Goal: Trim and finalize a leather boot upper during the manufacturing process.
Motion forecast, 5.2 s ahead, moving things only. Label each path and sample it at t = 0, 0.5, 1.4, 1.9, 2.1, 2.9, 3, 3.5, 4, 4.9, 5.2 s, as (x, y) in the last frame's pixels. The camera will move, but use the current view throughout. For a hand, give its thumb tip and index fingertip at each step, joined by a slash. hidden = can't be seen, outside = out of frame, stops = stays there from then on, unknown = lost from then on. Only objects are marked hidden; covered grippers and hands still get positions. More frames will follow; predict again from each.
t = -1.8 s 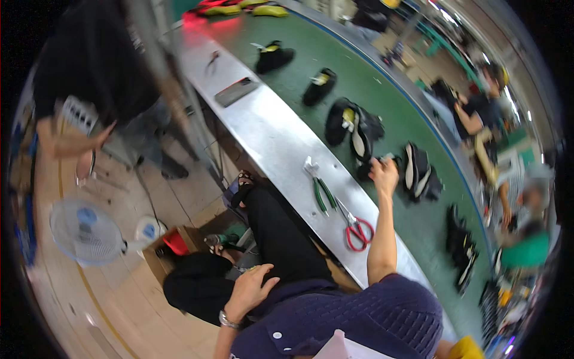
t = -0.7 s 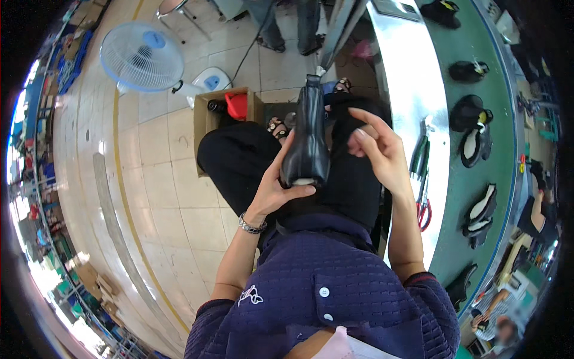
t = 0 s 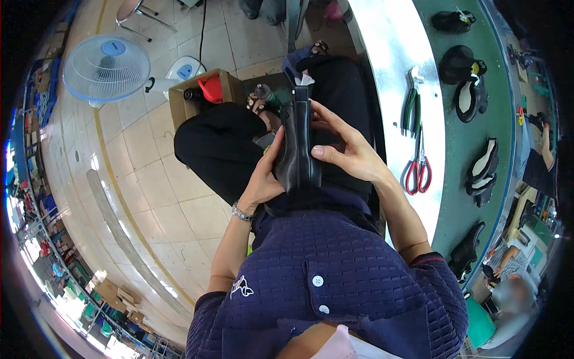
black leather ankle boot: (298, 144) (290, 155) (286, 116) (505, 136) (491, 145) (477, 139) (479, 138) (471, 105) (242, 126) (263, 112) (370, 103)
left hand: (299, 179)/(281, 128) (304, 195)/(273, 136) (239, 134)/(244, 100) (267, 126)/(275, 105) (274, 122)/(282, 103) (287, 124)/(292, 109) (285, 125)/(289, 108) (403, 144)/(391, 88) (228, 166)/(257, 67) (266, 166)/(284, 57) (342, 183)/(362, 117)
right hand: (312, 153)/(311, 102) (293, 166)/(294, 121) (335, 159)/(331, 121) (492, 156)/(500, 160) (481, 146)/(490, 159) (456, 137)/(455, 148) (457, 136)/(458, 146) (432, 161)/(458, 157) (317, 180)/(328, 112) (354, 120)/(339, 107) (401, 143)/(388, 135)

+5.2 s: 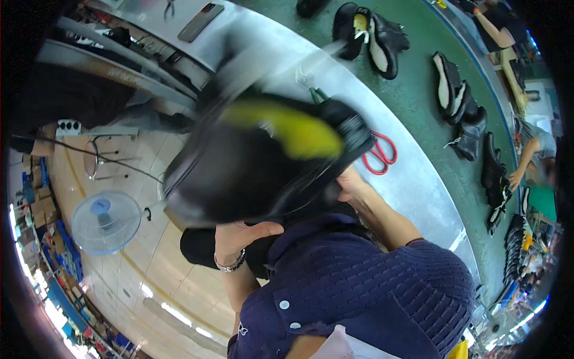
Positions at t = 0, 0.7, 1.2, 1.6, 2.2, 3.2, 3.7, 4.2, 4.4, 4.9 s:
black leather ankle boot: (265, 157) (422, 76) (413, 80) stops
black leather ankle boot: (350, 30) (350, 30) (352, 36) (276, 187) (208, 221) (219, 214) (222, 214) stops
green-handled lasting pliers: (317, 92) (317, 92) (317, 92) (312, 97) (306, 103) (231, 173) (213, 184) (204, 175) (162, 176) (183, 180)
left hand: (280, 236)/(255, 181) (263, 199)/(252, 167) (253, 217)/(239, 187) (289, 217)/(258, 156) (238, 248)/(218, 233) (197, 202)/(187, 191) (183, 187)/(180, 174) stops
right hand: (320, 159)/(309, 160) (425, 74)/(430, 73) (361, 16)/(370, 17) (250, 130)/(266, 125) (310, 120)/(313, 106) (231, 182)/(220, 158) (212, 195)/(199, 172) (211, 181)/(192, 168) (179, 185)/(142, 168) (205, 180)/(172, 171)

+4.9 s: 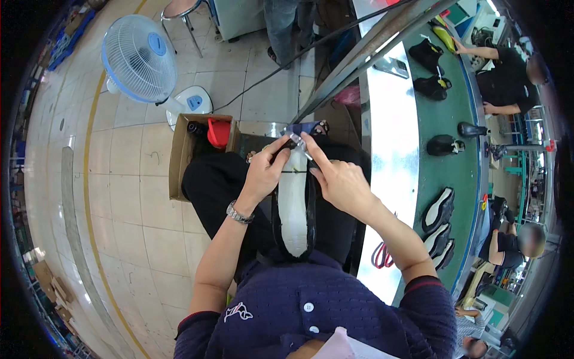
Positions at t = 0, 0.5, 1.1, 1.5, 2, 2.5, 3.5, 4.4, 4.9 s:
black leather ankle boot: (293, 203) (291, 203) (287, 200) (290, 199) (288, 199) (295, 201) (297, 197) (335, 141) (330, 144)
green-handled lasting pliers: (305, 153) (349, 162) (389, 200) (389, 200) (389, 200) (389, 200) (391, 192) (392, 176) (361, 151)
red-handled scissors: (384, 253) (384, 253) (392, 242) (393, 239) (325, 232) (370, 219) (395, 142) stops
left hand: (288, 149)/(289, 135) (285, 155)/(287, 135) (280, 142)/(284, 130) (282, 177)/(270, 151) (270, 193)/(270, 177) (292, 175)/(292, 161) (276, 191)/(273, 161) (344, 114)/(330, 115) (329, 165)/(333, 125)
right hand: (318, 174)/(309, 137) (340, 179)/(355, 142) (386, 244)/(396, 242) (385, 245)/(381, 239) (324, 229)/(309, 248) (350, 221)/(353, 227) (383, 189)/(401, 184) (378, 181)/(381, 154) (353, 165)/(351, 138)

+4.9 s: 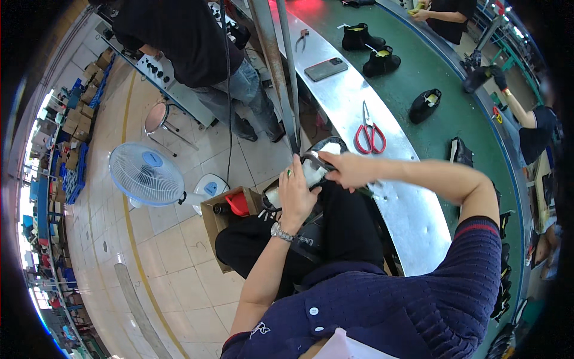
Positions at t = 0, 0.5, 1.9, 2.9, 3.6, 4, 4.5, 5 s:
black leather ankle boot: (305, 172) (309, 176) (308, 173) (303, 173) (301, 173) (305, 191) (299, 222) (295, 223)
green-handled lasting pliers: (325, 165) (330, 165) (313, 166) (298, 172) (280, 174) (316, 149) (288, 235) (294, 235)
left hand: (315, 190)/(297, 157) (321, 191)/(307, 165) (320, 182)/(311, 167) (300, 193)/(287, 173) (294, 203)/(273, 180) (288, 207)/(261, 173) (273, 225)/(293, 216) (277, 216)/(286, 203)
right hand: (330, 179)/(319, 157) (349, 178)/(334, 158) (331, 169)/(320, 141) (316, 183)/(300, 155) (296, 188)/(286, 154) (330, 163)/(322, 138) (317, 238)/(287, 225) (322, 240)/(291, 227)

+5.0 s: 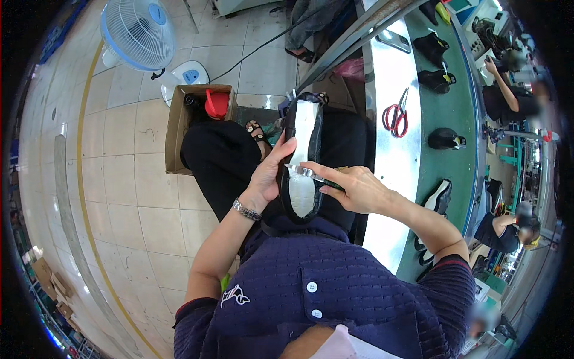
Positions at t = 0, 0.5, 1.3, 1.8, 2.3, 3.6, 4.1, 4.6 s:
black leather ankle boot: (302, 158) (302, 160) (294, 159) (294, 159) (297, 156) (301, 151) (293, 163) (260, 148)
green-handled lasting pliers: (309, 174) (307, 116) (298, 146) (304, 155) (308, 181) (297, 205) (304, 123) (387, 173)
left hand: (292, 141)/(298, 131) (304, 142)/(305, 127) (297, 158)/(293, 135) (281, 158)/(284, 141) (277, 158)/(280, 142) (306, 204)/(304, 194) (297, 203)/(296, 186) (244, 194)/(237, 174)
right hand: (327, 191)/(305, 162) (319, 129)/(297, 103) (310, 158)/(291, 124) (327, 168)/(298, 143) (332, 190)/(298, 169) (317, 206)/(285, 193) (312, 137)/(297, 106) (376, 183)/(386, 169)

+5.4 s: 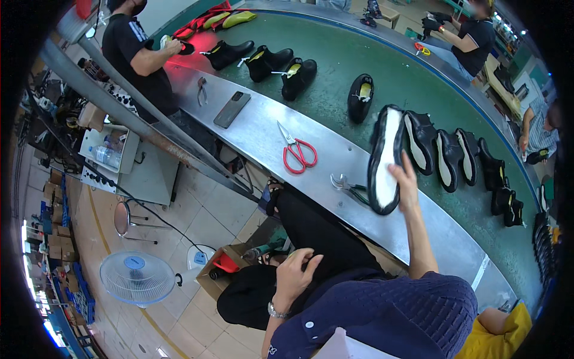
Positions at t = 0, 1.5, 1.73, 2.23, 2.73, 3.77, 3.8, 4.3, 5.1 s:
black leather ankle boot: (386, 160) (378, 131) stops
black leather ankle boot: (361, 98) (359, 103) (315, 179) (270, 268) (250, 282) (269, 268) stops
green-handled lasting pliers: (350, 188) (350, 188) (350, 188) (350, 188) (350, 182) (248, 252) (247, 252) (219, 244) (223, 250)
left hand: (319, 257)/(312, 253) (297, 272)/(290, 268) (296, 254)/(270, 226) (291, 286)/(258, 263) (256, 293)/(249, 288) (232, 255)/(224, 247) (231, 255)/(225, 247) (235, 258)/(230, 249) (224, 256)/(220, 251)
right hand: (387, 167)/(397, 151) (364, 82)/(369, 83) (316, 129)/(325, 132) (239, 245)/(246, 245) (358, 189)/(359, 171) (262, 249)/(246, 236) (263, 248)/(244, 236) (250, 243)/(221, 229) (248, 242)/(220, 232)

